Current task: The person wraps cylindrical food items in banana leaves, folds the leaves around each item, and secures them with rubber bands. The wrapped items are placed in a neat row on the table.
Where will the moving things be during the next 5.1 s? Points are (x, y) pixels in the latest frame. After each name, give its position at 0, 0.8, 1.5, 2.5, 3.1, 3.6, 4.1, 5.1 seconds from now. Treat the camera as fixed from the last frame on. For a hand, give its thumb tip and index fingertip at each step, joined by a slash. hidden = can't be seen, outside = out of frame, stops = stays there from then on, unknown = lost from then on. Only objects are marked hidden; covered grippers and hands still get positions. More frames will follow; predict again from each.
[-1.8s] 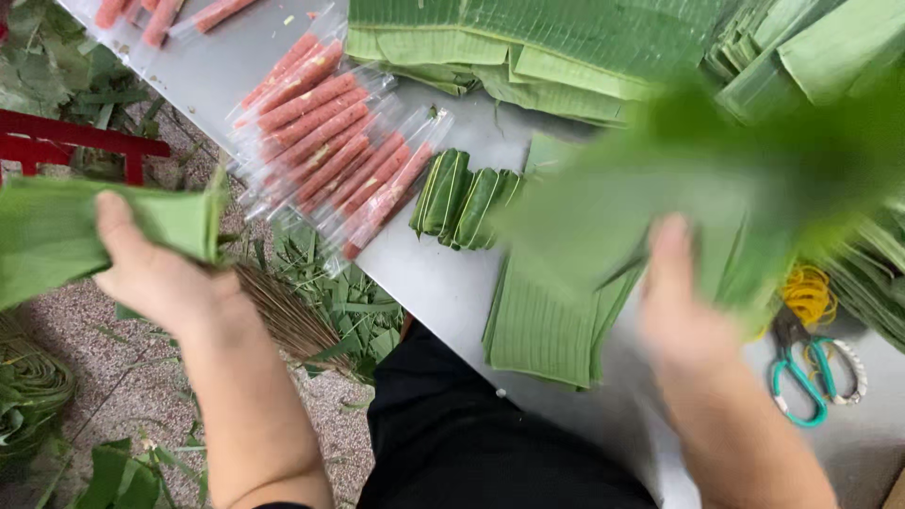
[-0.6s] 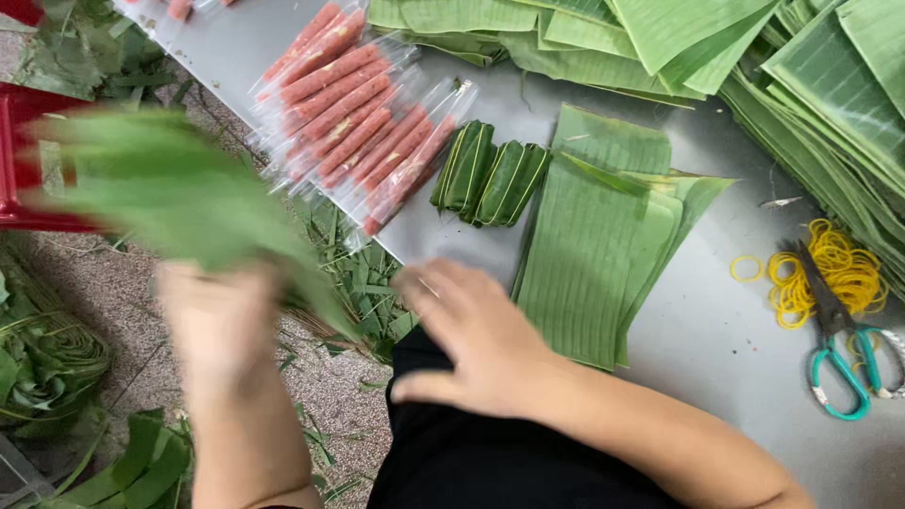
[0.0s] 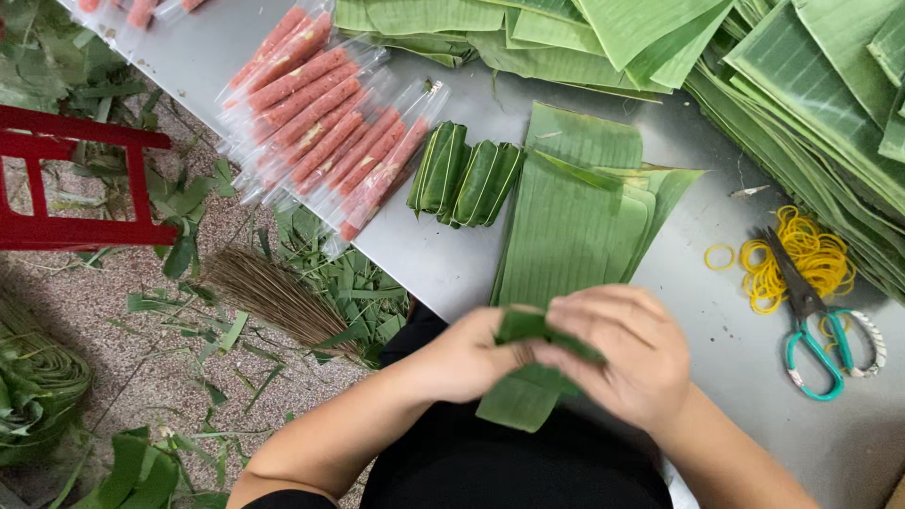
bunch of small banana leaf pieces: (534, 361) (552, 270) (554, 286) (557, 291) (556, 272) (545, 265) (539, 297) hidden
pink meat stick in plastic sleeve: (387, 175) (404, 158) (535, 290) (564, 302) hidden hidden hidden hidden
left hand: (543, 349)/(556, 342) (401, 165)/(390, 144) (500, 279)/(519, 280) (520, 333)/(545, 302) (546, 301)/(546, 277) (526, 348)/(530, 336) (520, 344)/(530, 334) (551, 292)/(553, 272)
right hand: (531, 379)/(544, 333) (540, 314)/(516, 288) (580, 309)/(579, 305) (579, 327)/(581, 306) (568, 302)/(571, 276) (570, 294)/(568, 267) (566, 366)/(563, 297) (570, 307)/(573, 281)

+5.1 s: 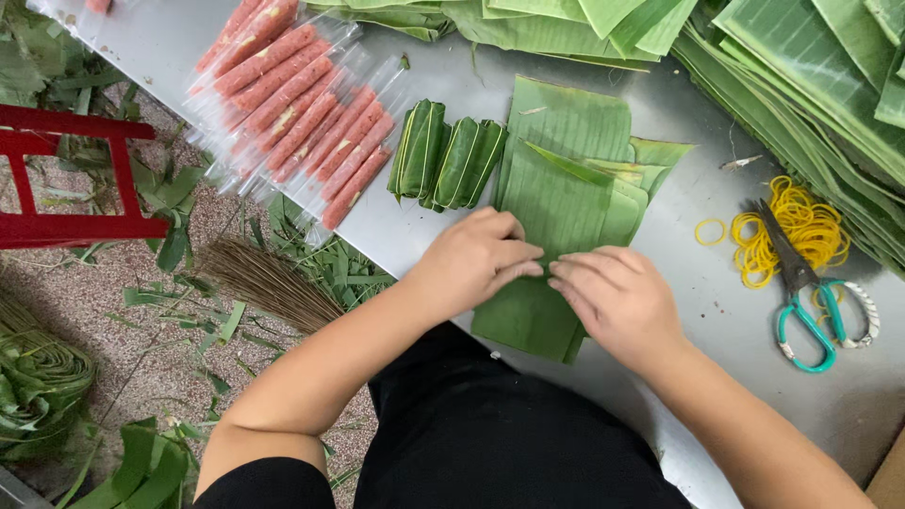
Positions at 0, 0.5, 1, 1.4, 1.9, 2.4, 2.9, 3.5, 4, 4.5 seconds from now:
banana leaf wrapper: (554, 226) (547, 216) (545, 216) (538, 266) (546, 329) (547, 335) (550, 361) (560, 367) (578, 338) (567, 325)
yellow rubber band: (710, 232) (710, 232) (710, 232) (710, 232) (710, 232) (710, 232) (710, 232) (710, 232) (710, 232) (638, 273)
left hand: (535, 275)/(535, 255) (528, 244)/(535, 208) (535, 243)/(534, 188) (545, 293)/(554, 244) (543, 339)/(554, 309) (547, 394)/(535, 281) (548, 386)/(579, 326) (534, 417)/(570, 314) (548, 384)/(583, 297) (550, 392)/(560, 263)
right hand: (555, 289)/(556, 263) (557, 245)/(554, 209) (564, 241)/(553, 201) (568, 285)/(569, 224) (554, 378)/(558, 310) (554, 401)/(554, 312) (553, 388)/(544, 370) (583, 322)/(565, 305) (598, 303)/(573, 299) (636, 280)/(641, 275)

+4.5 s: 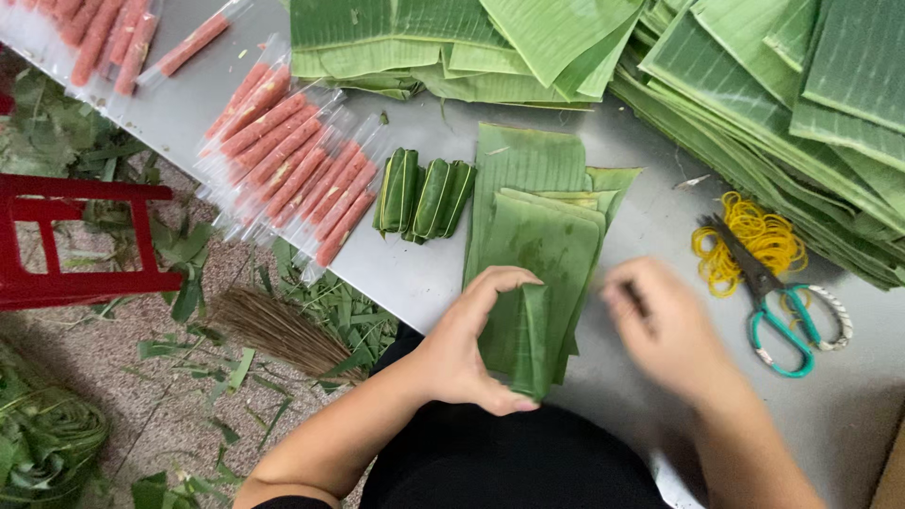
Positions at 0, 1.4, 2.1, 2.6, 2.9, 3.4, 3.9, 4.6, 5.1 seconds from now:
pale green banana leaf pieces: (563, 38) (563, 38) (563, 38) (554, 7) (542, 28) (540, 23) (489, 226) (450, 258) (428, 252)
banana leaf wrapper: (530, 339) (498, 341) (485, 352) (388, 197) (367, 187) stops
yellow rubber band: (605, 288) (538, 299) (513, 342) hidden hidden hidden hidden hidden hidden
dark green banana leaf strip: hidden hidden hidden hidden hidden hidden (507, 52) (507, 52) (528, 17)
left hand: (529, 407)/(531, 284) (519, 371)/(487, 314) (481, 420)/(504, 295) (408, 257)/(429, 197) (430, 266)/(444, 216) (410, 201)/(466, 177) (462, 244)/(476, 229) (468, 272)/(494, 254) (416, 250)/(464, 233)
right hand: (610, 296)/(614, 291) (541, 325)/(530, 262) (541, 299)/(525, 316) (557, 100)/(556, 23) (589, 109)/(573, 56) (579, 94)/(570, 70) (530, 281)/(538, 215) (492, 220)/(489, 186) (543, 95)/(541, 76)

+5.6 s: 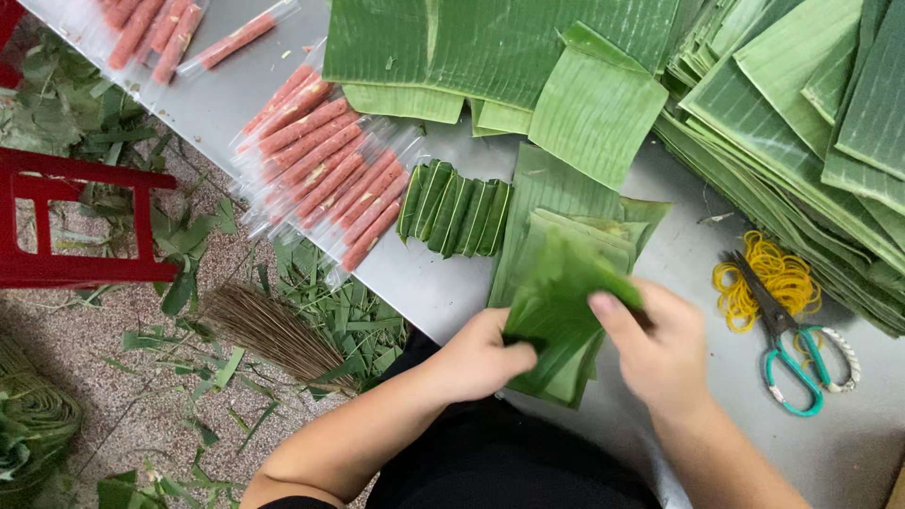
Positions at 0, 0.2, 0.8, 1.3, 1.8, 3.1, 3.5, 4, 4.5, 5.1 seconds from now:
pale green banana leaf pieces: (552, 339) (534, 345) (542, 364) (545, 310) (546, 318) (560, 304) (539, 300) (523, 326) (526, 324) (542, 327)
pink meat stick in plastic sleeve: (372, 235) (372, 235) (372, 235) (381, 243) (535, 322) hidden hidden hidden hidden hidden
banana leaf wrapper: (573, 269) (573, 269) (573, 269) (573, 269) (573, 269) (573, 269) (573, 269) (573, 269) (573, 269) (569, 293)
left hand: (528, 341)/(557, 325) (512, 310)/(542, 310) (525, 364)/(515, 352) (387, 250)/(369, 242) (495, 307)/(515, 310) (549, 319)/(546, 296) (515, 383)/(518, 374) (510, 391)/(522, 365) (514, 373)/(523, 353) (527, 340)/(539, 325)
right hand: (589, 320)/(592, 292) (553, 393)/(548, 359) (567, 364)/(561, 343) (528, 360)/(519, 330) (565, 352)/(564, 352) (570, 325)/(573, 301) (561, 326)/(562, 305) (551, 409)/(549, 332) (553, 414)/(548, 330) (558, 365)/(558, 325)

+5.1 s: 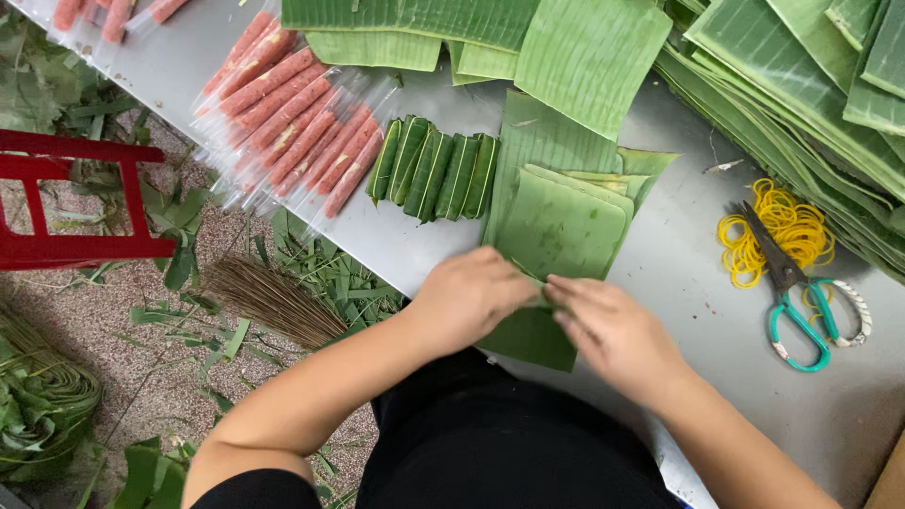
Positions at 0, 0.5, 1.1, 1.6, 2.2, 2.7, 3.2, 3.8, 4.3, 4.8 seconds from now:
banana leaf wrapper: (554, 257) (548, 261) (550, 230) (558, 208) (530, 276) (559, 326) (560, 346) (558, 333) (570, 339) (568, 340)
left hand: (521, 306)/(533, 290) (527, 300)/(536, 274) (527, 262)/(541, 240) (535, 232)/(556, 189) (541, 290)/(547, 262) (535, 381)/(556, 250) (549, 369)/(566, 300) (550, 341)/(563, 310) (541, 380)/(583, 292) (560, 386)/(567, 283)
right hand: (554, 330)/(554, 289) (546, 305)/(549, 275) (554, 266)/(558, 238) (562, 240)/(568, 199) (552, 312)/(560, 252) (552, 361)/(565, 281) (552, 371)/(551, 323) (543, 347)/(545, 316) (589, 305)/(573, 298) (825, 238)/(836, 230)

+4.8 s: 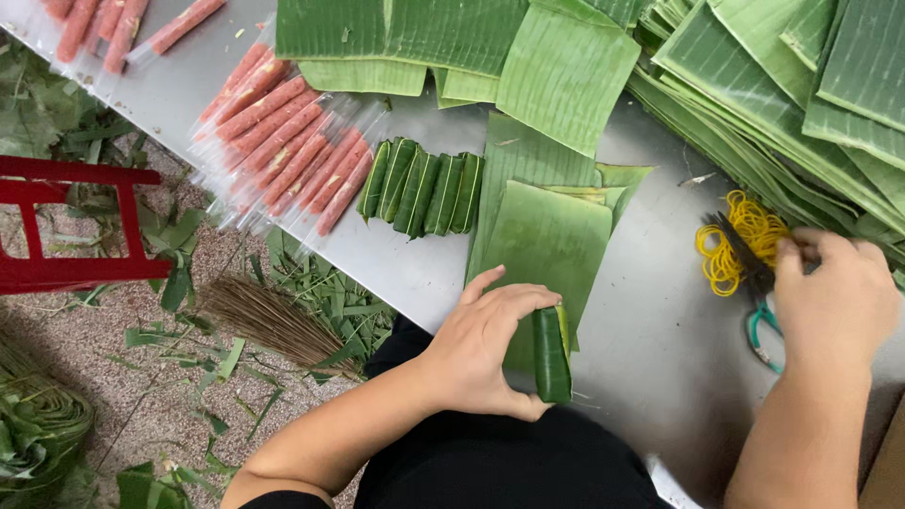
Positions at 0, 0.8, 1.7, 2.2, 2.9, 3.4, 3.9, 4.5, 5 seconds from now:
banana leaf wrapper: (552, 353) (534, 337) (495, 303) (508, 352) (460, 380) (344, 184) (333, 164) stops
yellow rubber band: hidden (592, 306) (508, 340) (536, 309) (465, 382) (342, 183) (331, 164) stops
square light green banana leaf piece: (567, 78) (567, 78) (567, 78) (567, 78) (567, 78) (561, 41) (376, 204) (393, 263) (459, 211)
large banana leaf sheet: (420, 33) (420, 33) (420, 33) (420, 33) (420, 33) (420, 33) (420, 33) (502, 41) (542, 145)
left hand: (547, 399)/(549, 299) (531, 395)/(548, 281) (488, 330)/(502, 255) (518, 382)/(485, 329) (437, 429)/(488, 317) (338, 215)/(337, 150) (354, 197)/(359, 155) (386, 238)/(400, 208) (402, 204)/(448, 186)
right hand: (794, 250)/(803, 242) (621, 317)/(621, 313) (514, 390)/(517, 362) (531, 334)/(522, 276) (524, 327)/(507, 341) (563, 111)/(558, 61) (466, 261)/(429, 235) (545, 16)/outside (606, 170)/(648, 116)

